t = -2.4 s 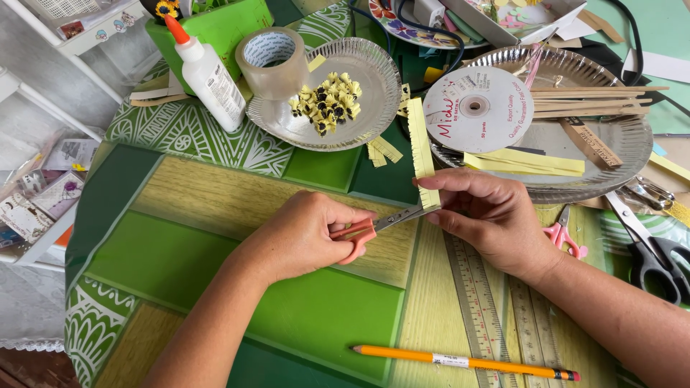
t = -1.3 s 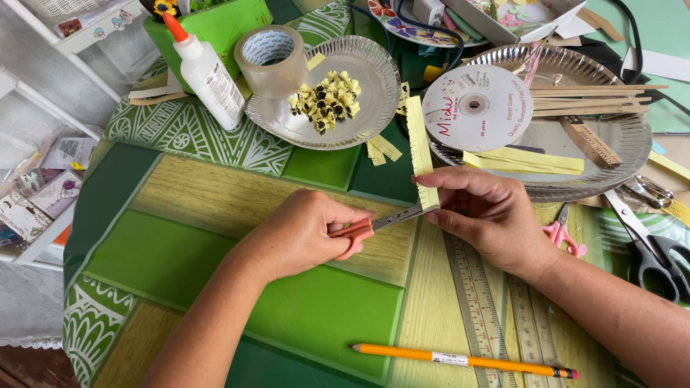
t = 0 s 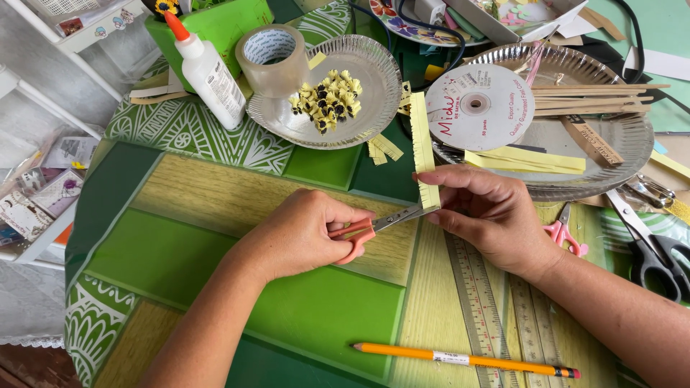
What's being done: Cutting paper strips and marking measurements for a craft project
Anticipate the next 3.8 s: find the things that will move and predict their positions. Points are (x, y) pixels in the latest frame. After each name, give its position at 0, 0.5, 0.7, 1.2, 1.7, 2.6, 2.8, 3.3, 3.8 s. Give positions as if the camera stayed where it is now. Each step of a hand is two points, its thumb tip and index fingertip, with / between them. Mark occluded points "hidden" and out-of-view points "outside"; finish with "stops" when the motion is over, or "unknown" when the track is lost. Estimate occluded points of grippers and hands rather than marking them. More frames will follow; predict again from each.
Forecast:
right hand: (431, 219)/(428, 180) (431, 218)/(428, 180) (430, 220)/(429, 180) (431, 218)/(428, 179) (427, 219)/(424, 177) (442, 207)/(426, 178) (433, 213)/(421, 182) (428, 210)/(419, 187) (426, 212)/(417, 190)

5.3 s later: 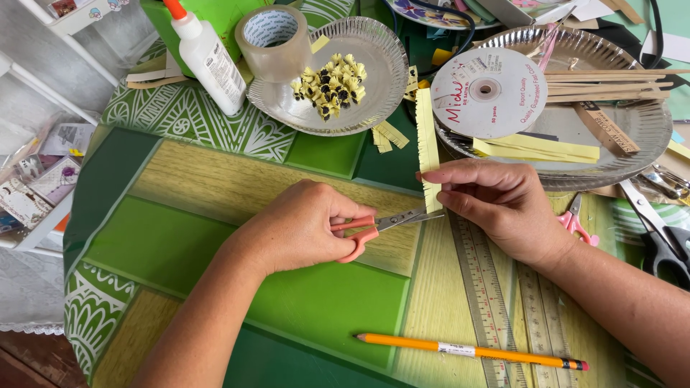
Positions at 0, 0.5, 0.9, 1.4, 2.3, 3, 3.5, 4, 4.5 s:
salmon-handled scissors: (376, 225) (376, 224) (375, 222) (376, 225) (376, 223) (375, 223) (351, 216) (335, 267) (335, 267)
fringed yellow paper strip: (428, 149) (428, 148) (428, 147) (426, 149) (426, 149) (427, 149) (471, 113) (460, 134) (432, 166)
left hand: (360, 250)/(376, 220) (359, 244)/(375, 217) (358, 243)/(373, 216) (361, 251)/(375, 220) (358, 242)/(374, 216) (358, 240)/(374, 215) (338, 243)/(325, 241) (404, 210)/(385, 161) (398, 199)/(389, 200)
right hand: (435, 199)/(428, 176) (435, 199)/(428, 176) (436, 199)/(429, 176) (433, 199)/(426, 177) (434, 198)/(425, 179) (432, 199)/(426, 179) (481, 182)/(460, 133) (497, 252)/(441, 153) (462, 273)/(431, 173)

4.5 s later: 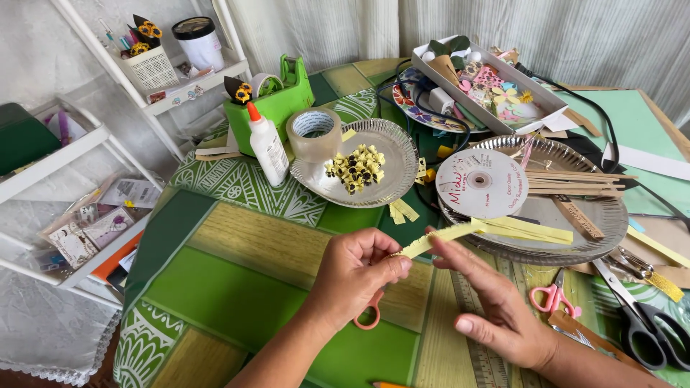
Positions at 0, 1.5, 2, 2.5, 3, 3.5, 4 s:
fringed yellow paper strip: (437, 238) (409, 268) stops
orange pencil: (390, 385) (384, 218) (362, 196) (358, 234) (349, 222) (346, 245) (346, 245)
left hand: (410, 262)/(403, 262) (388, 229)/(397, 260) (356, 229)/(358, 206) (363, 223)/(374, 220) (391, 252)/(385, 258) (391, 269)/(389, 271) (389, 275)/(385, 277)
right hand: (460, 322)/(436, 243) (423, 302)/(410, 281) (431, 292)/(416, 271) (431, 295)/(415, 267) (436, 329)/(404, 287) (444, 362)/(402, 295) (445, 363)/(402, 293)

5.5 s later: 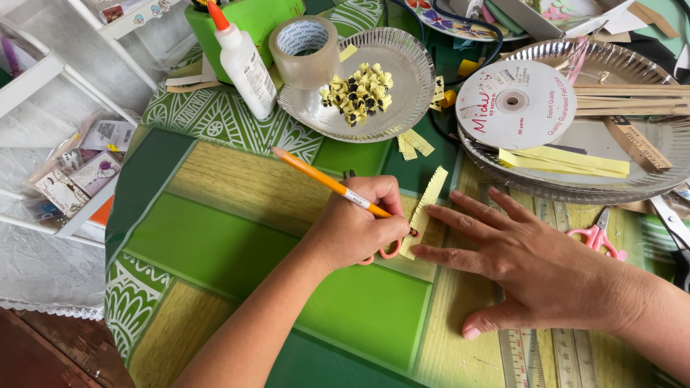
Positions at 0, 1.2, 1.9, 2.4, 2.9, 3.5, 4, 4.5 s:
fringed yellow paper strip: (424, 212) (424, 212) (418, 210) (411, 220) (420, 211) stops
orange pencil: (345, 192) (346, 190) (348, 193) (331, 181) (344, 187) stops
left hand: (403, 225)/(392, 227) (399, 223)/(394, 225) (402, 227)/(391, 228) (393, 210)/(386, 211) (403, 227)/(391, 226) stops

